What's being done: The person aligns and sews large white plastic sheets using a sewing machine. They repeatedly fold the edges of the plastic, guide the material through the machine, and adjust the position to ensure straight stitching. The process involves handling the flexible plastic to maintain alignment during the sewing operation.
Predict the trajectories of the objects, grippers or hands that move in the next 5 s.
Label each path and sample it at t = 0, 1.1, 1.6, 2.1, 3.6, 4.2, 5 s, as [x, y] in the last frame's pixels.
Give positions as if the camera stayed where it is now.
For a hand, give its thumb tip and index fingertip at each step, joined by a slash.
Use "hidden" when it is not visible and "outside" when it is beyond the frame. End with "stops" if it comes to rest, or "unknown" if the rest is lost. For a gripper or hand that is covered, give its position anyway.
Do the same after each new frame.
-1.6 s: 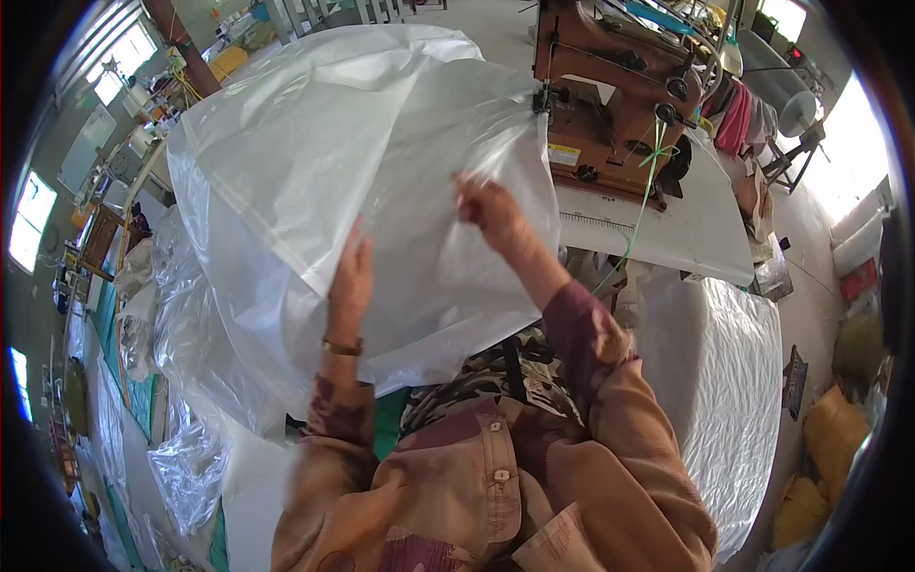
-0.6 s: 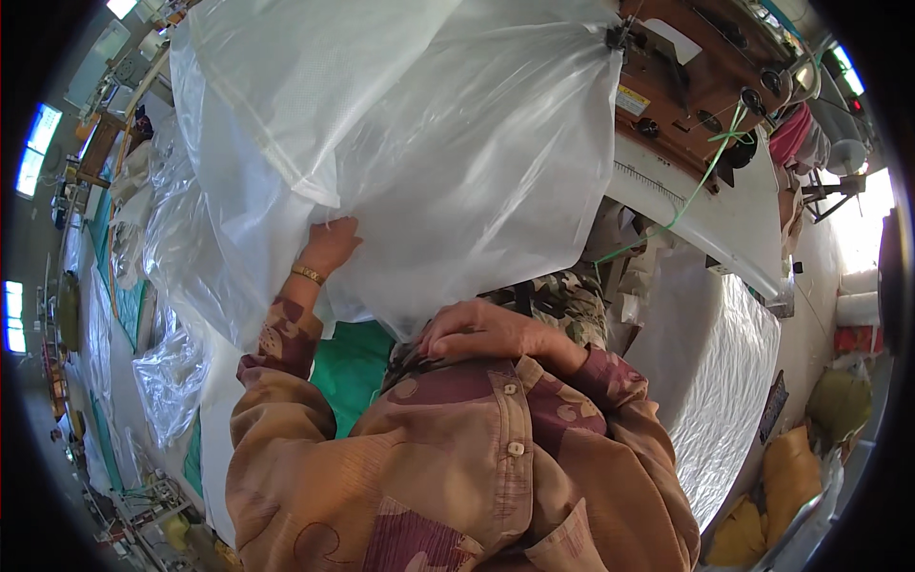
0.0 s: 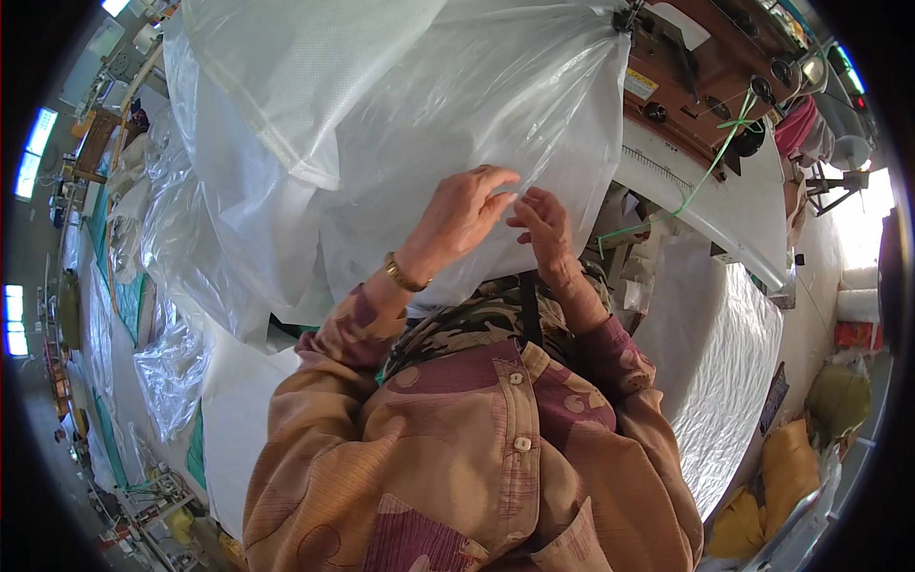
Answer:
large white plastic bag with translucent liner: [386, 136] [394, 132] [385, 132] [384, 135] [389, 101] [405, 72] [427, 42]
left hand: [512, 197]/[510, 182] [514, 234]/[506, 234] [515, 249]/[512, 248] [516, 255]/[518, 249] [530, 258]/[547, 240] [538, 238]/[552, 226] [603, 77]/[607, 68]
right hand: [521, 200]/[521, 196] [558, 220]/[563, 205] [522, 266]/[520, 260] [474, 324]/[483, 321] [585, 64]/[591, 85] [584, 74]/[582, 99] [616, 73]/[593, 79]

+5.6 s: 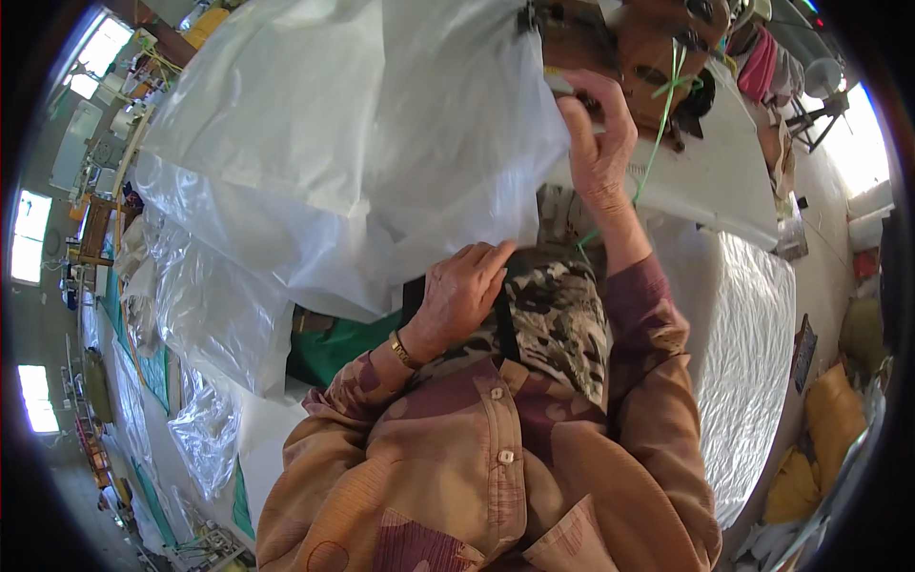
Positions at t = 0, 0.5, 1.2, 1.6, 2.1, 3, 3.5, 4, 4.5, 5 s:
large white plastic bag with translucent liner: [357, 143] [369, 183] [364, 192] [364, 209] [367, 217] [355, 240] [358, 253] [354, 238] [340, 242] [360, 221]
left hand: [505, 274]/[511, 242] [454, 233]/[456, 213] [460, 267]/[455, 247] [421, 319]/[419, 318] [433, 340]/[424, 337] [452, 369]/[452, 369] [464, 384]/[463, 380] [452, 345]/[427, 290] [308, 282]/[275, 261] [393, 275]/[417, 265]
right hand: [551, 101]/[558, 90] [530, 273]/[534, 265] [510, 241]/[533, 196] [536, 246]/[556, 217] [514, 305]/[512, 286] [467, 358]/[455, 346] [470, 357]/[457, 359] [494, 355]/[484, 362] [509, 360]/[489, 370] [514, 363]/[495, 368]

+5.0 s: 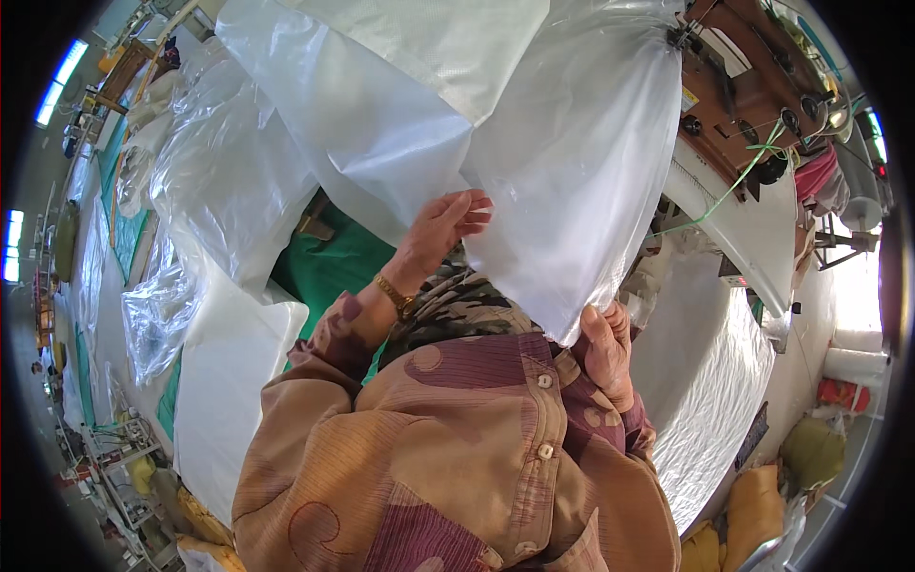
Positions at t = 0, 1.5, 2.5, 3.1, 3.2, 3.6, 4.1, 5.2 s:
large white plastic bag with translucent liner: [472, 122] [472, 150] [460, 156] [460, 148] [458, 144] [460, 137] [458, 137] [469, 154]
left hand: [465, 193]/[488, 194] [539, 356]/[554, 337] [520, 280]/[544, 278] [556, 277]/[548, 277] [558, 278]/[549, 273] [540, 274]/[537, 275] [556, 288]/[554, 287] [551, 278]/[549, 257]
right hand: [592, 310]/[566, 311] [586, 311]/[561, 305] [551, 310]/[533, 303] [540, 313]/[535, 319] [539, 318]/[540, 319] [540, 319]/[542, 314] [539, 330]/[539, 308] [560, 302]/[564, 306]

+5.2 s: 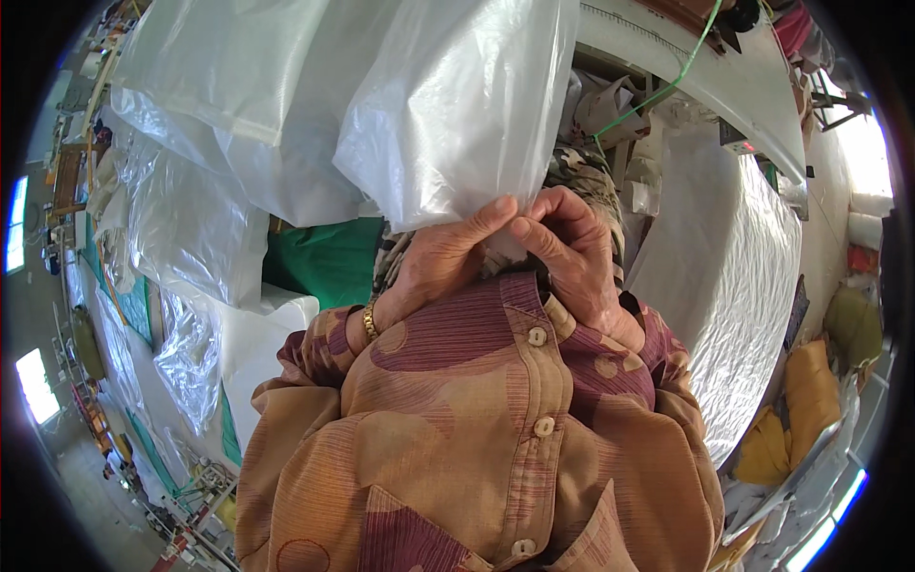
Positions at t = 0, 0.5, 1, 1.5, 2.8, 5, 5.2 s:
large white plastic bag with translucent liner: [350, 93] [349, 96] [348, 106] [343, 109] [333, 73] outside outside
left hand: [501, 195]/[501, 170] [498, 191]/[498, 170] [486, 188]/[498, 177] [519, 225]/[509, 200] [536, 335]/[576, 322] outside outside
right hand: [519, 221]/[527, 225] [528, 218]/[530, 214] [522, 235]/[510, 228] [521, 247]/[534, 247] [511, 194]/[483, 198] outside outside

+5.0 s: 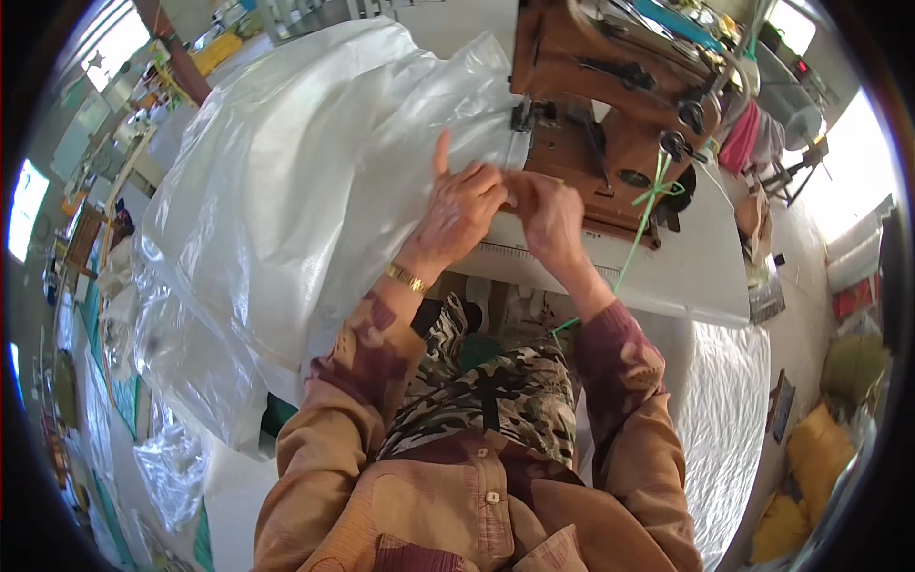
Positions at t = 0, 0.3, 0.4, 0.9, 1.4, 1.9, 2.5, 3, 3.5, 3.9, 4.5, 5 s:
large white plastic bag with translucent liner: [315, 207] [304, 214] [302, 212] [312, 199] [319, 193] [314, 176] [323, 175] [318, 175] [315, 182] [307, 177] [306, 186] [303, 199]
left hand: [497, 194]/[495, 203] [502, 166]/[503, 171] [503, 160]/[504, 164] [504, 152]/[499, 149] [512, 151]/[503, 144] [494, 150]/[495, 142] [484, 155]/[493, 149] [488, 145]/[495, 140] [492, 136]/[500, 131] [493, 136]/[498, 130] [436, 111]/[421, 91] [390, 153]/[365, 155]
right hand: [516, 182]/[523, 187] [534, 174]/[532, 144] [524, 175]/[520, 151] [520, 161]/[523, 151] [524, 161]/[526, 141] [522, 171]/[523, 150] [519, 165]/[522, 149] [511, 167]/[523, 140] [509, 168]/[528, 138] unknown

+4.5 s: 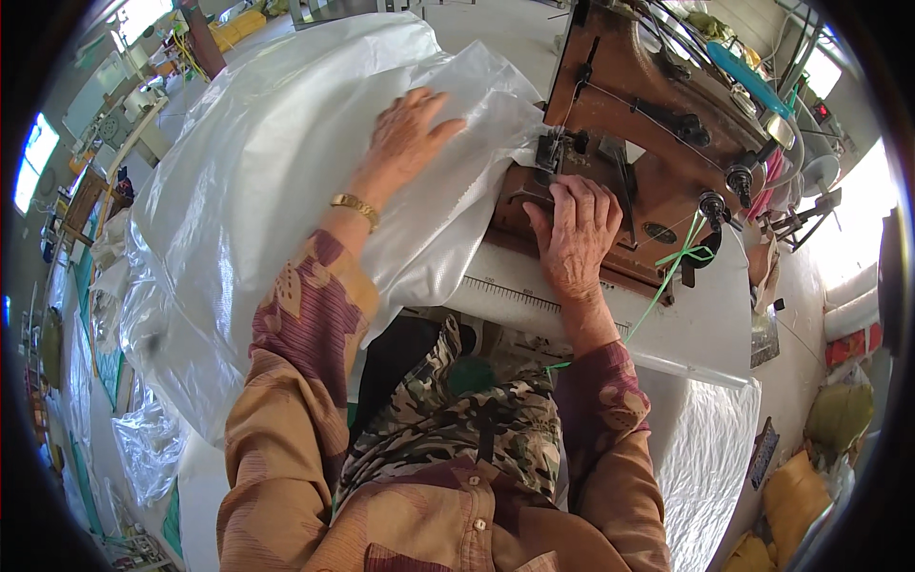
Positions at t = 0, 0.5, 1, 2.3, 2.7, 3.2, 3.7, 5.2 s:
large white plastic bag with translucent liner: [307, 193] [305, 202] [298, 197] [293, 214] [317, 192] [289, 237] [195, 276] [299, 300]
left hand: [459, 128]/[445, 102] [403, 165]/[376, 162] [413, 163]/[391, 161] [378, 98]/[366, 94] [306, 169]/[283, 142] [125, 243]/[122, 238] unknown
right hand: [528, 206]/[553, 180] [539, 203]/[559, 185] outside/[634, 1] [529, 209]/[539, 188] [502, 271]/[514, 277] [436, 330]/[444, 321] [282, 397]/[269, 366] [399, 414]/[394, 423]

